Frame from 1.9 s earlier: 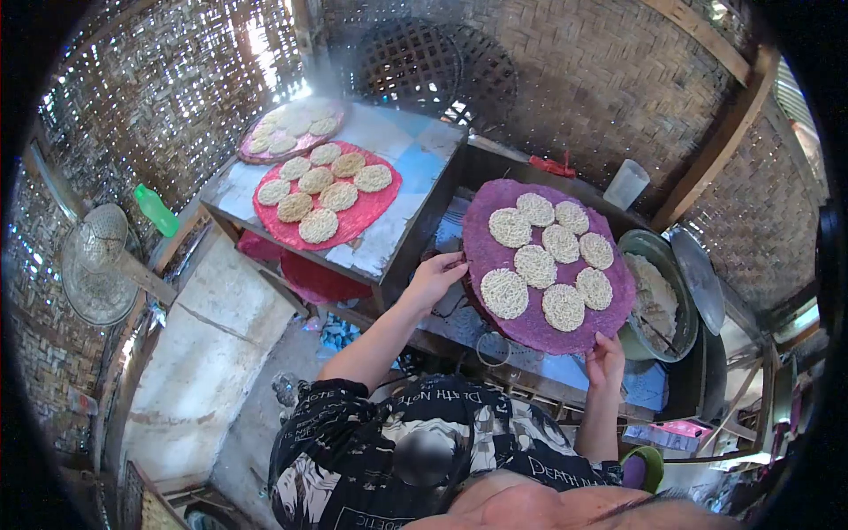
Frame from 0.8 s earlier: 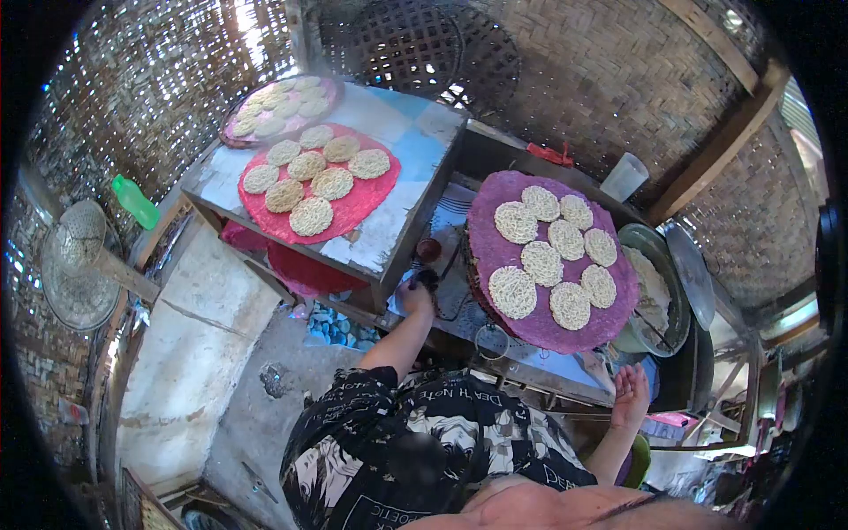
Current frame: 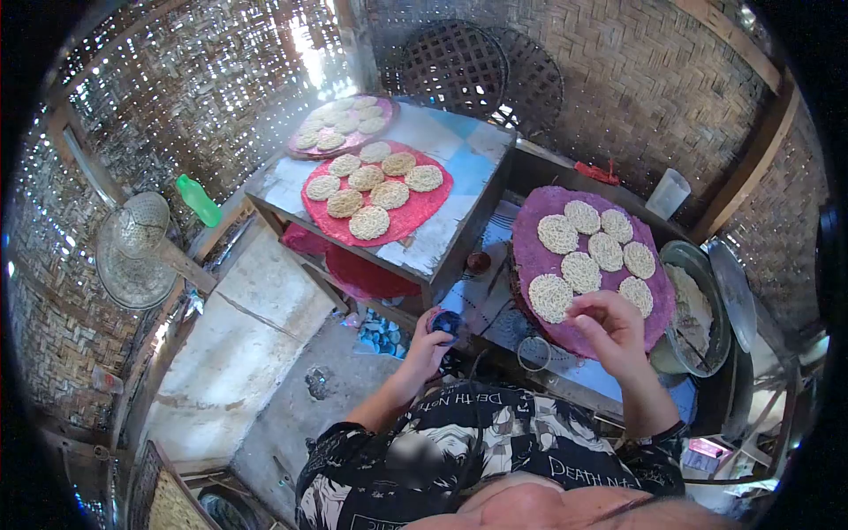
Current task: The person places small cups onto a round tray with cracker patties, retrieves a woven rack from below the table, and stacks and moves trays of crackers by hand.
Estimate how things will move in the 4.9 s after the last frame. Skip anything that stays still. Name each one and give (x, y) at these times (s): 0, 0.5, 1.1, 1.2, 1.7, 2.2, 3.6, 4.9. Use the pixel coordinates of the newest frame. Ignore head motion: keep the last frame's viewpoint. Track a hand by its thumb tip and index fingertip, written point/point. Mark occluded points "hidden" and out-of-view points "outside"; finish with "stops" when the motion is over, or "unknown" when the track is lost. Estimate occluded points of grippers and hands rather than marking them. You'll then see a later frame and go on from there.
small salmon-red cup: (444, 329) (485, 297) (550, 242) (531, 239) (533, 257) stops
small pink cup: (445, 326) (515, 311) (621, 282) (631, 316) (636, 327) stops
small dark blue cup: (447, 323) (495, 255) (638, 280) (645, 314) (648, 323) (658, 228) (629, 200) (599, 197)
left hand: (447, 333)/(441, 309) (467, 235)/(490, 223) (543, 220)/(558, 224) (533, 217)/(543, 225) (539, 238)/(532, 235) (536, 233)/(527, 225) (316, 265)/(312, 258) (342, 244)/(335, 241)
right hand: (579, 323)/(577, 305) (491, 273)/(480, 225) (632, 303)/(633, 258) (643, 336)/(644, 294) (642, 346)/(649, 308) (646, 236)/(665, 216) (621, 206)/(640, 186) (640, 195)/(655, 160)

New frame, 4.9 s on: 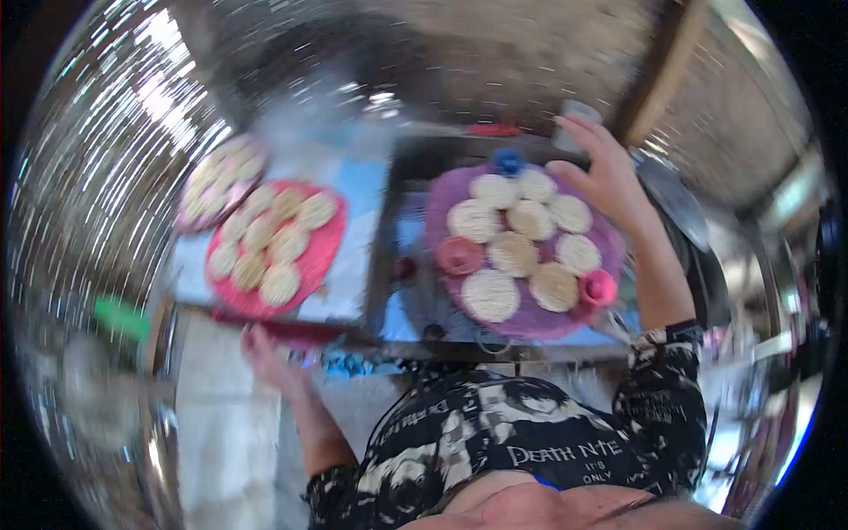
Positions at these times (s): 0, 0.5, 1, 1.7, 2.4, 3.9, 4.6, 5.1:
round black woven rack: hidden hidden (431, 364) (431, 364) (424, 353) (431, 353) (437, 459) (511, 406)
left hand: (257, 329)/(249, 324) (322, 292)/(310, 282) (405, 435)/(398, 433) (383, 516)/(376, 514) (382, 522)/(378, 520) (391, 514)/(388, 511) outside/(347, 528) (337, 390)/(324, 379)
right hand: (556, 168)/(565, 119) (702, 364)/(702, 358) (538, 397)/(538, 398) (468, 369)/(480, 371) (487, 338)/(483, 339) (512, 342)/(508, 338) (500, 459)/(496, 451) (599, 439)/(604, 414)

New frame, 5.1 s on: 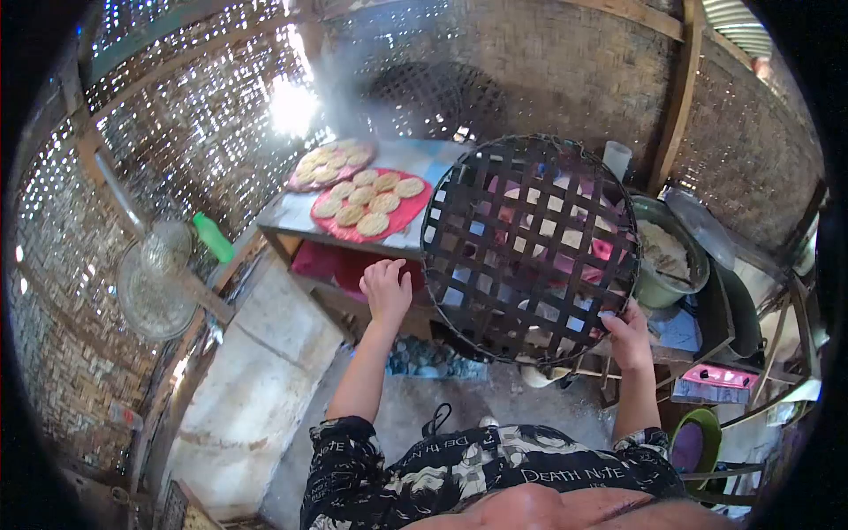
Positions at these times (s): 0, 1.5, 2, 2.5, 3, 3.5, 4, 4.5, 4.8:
round black woven rack: (530, 249) (409, 216) (401, 223) (442, 187) (550, 191) (557, 210) (554, 218) stops
red mat of cracker patties: (371, 203) (381, 204) (397, 214) (443, 181) (551, 182) (557, 203) (554, 212) stops
left hand: (408, 276)/(402, 263) (418, 213)/(416, 204) (437, 239)/(434, 225) (368, 199)/(362, 183) (487, 191)/(481, 169) (498, 205)/(495, 187) (490, 214)/(485, 202) (468, 259)/(470, 261) (465, 253)/(468, 255)
right hand: (605, 316)/(607, 296) (437, 238)/(434, 234) (439, 241)/(438, 236) (504, 213)/(502, 204) (604, 226)/(602, 216) (600, 247)/(599, 246) (594, 253)/(594, 262) (610, 282)/(607, 294) (629, 312)/(623, 322)

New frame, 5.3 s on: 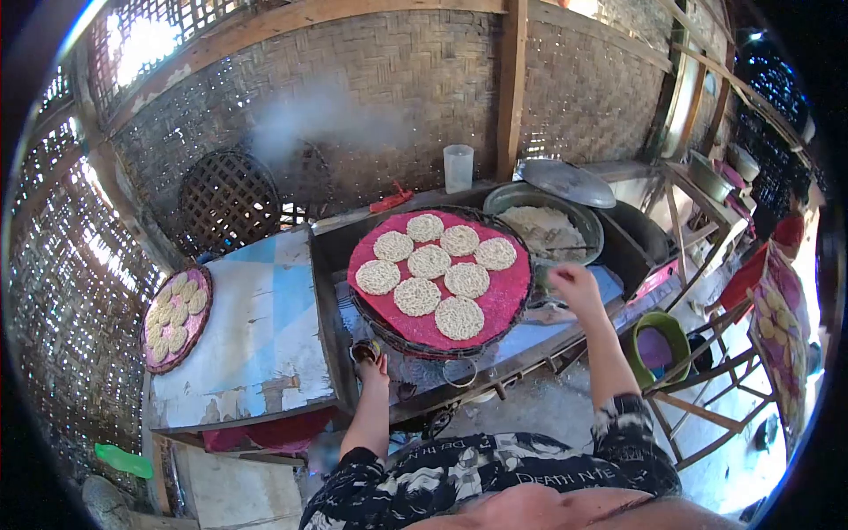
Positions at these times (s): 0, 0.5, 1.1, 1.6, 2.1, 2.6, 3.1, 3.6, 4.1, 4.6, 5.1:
small yellow cup: (366, 356) (369, 393) (369, 401) (375, 359) (396, 342) (417, 325) stops
small blue cup: (364, 354) (363, 397) (363, 406) (366, 363) (401, 321) (440, 273) (510, 268) hidden hidden hidden (516, 270)
small reddish-brown cup: (363, 351) (362, 402) (363, 412) (362, 373) (425, 317) (458, 268) (518, 260) (410, 208) (389, 214) (394, 218) (394, 218)
left hand: (366, 355)/(364, 352) (364, 405)/(362, 392) (367, 417)/(362, 401) (361, 370)/(361, 358) (402, 303)/(404, 302) (399, 310)/(389, 302) (401, 320)/(386, 303) (298, 314)/(290, 306) (183, 377)/(189, 376) (173, 343)/(179, 343) (185, 326)/(181, 334)
right hand: (552, 276)/(553, 273) (516, 236)/(519, 238) (512, 237)/(521, 236) (468, 255)/(464, 221) (432, 335)/(408, 299) (456, 290)/(440, 262) (522, 281)/(518, 252) (405, 225)/(414, 209) (382, 229)/(392, 216) (380, 203)/(392, 172) (410, 216)/(419, 183)

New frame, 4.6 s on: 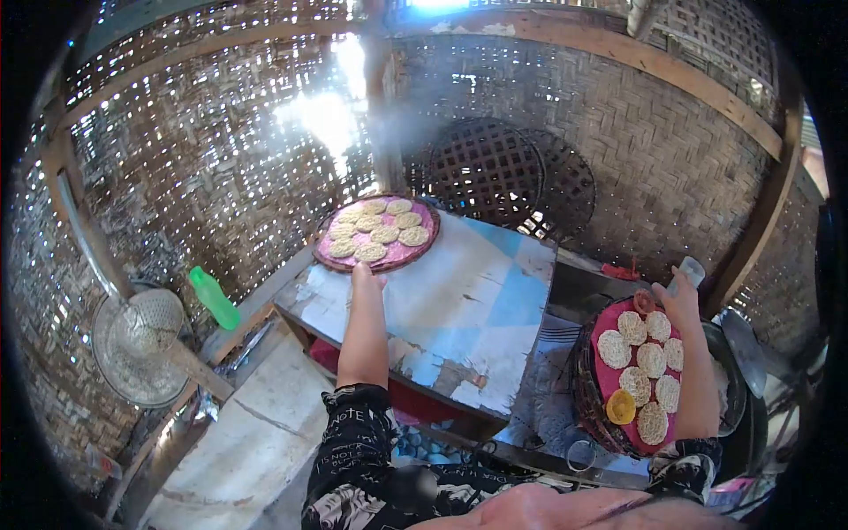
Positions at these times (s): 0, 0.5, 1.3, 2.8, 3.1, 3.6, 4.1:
brown woven tray with purple mat and crackers: (376, 233) (381, 229) (488, 193) (657, 380) stops
left hand: (367, 255)/(370, 258) (384, 248)/(372, 250) (422, 235)/(426, 225) (608, 417)/(615, 377) (599, 415)/(601, 395) (559, 411)/(577, 419) (549, 369)/(552, 372)
right hand: (657, 288)/(675, 268) (698, 330)/(713, 307) (742, 397)/(743, 375) (736, 417)/(721, 415) (722, 435)/(708, 436) (696, 425)/(677, 416) (759, 377)/(746, 375)

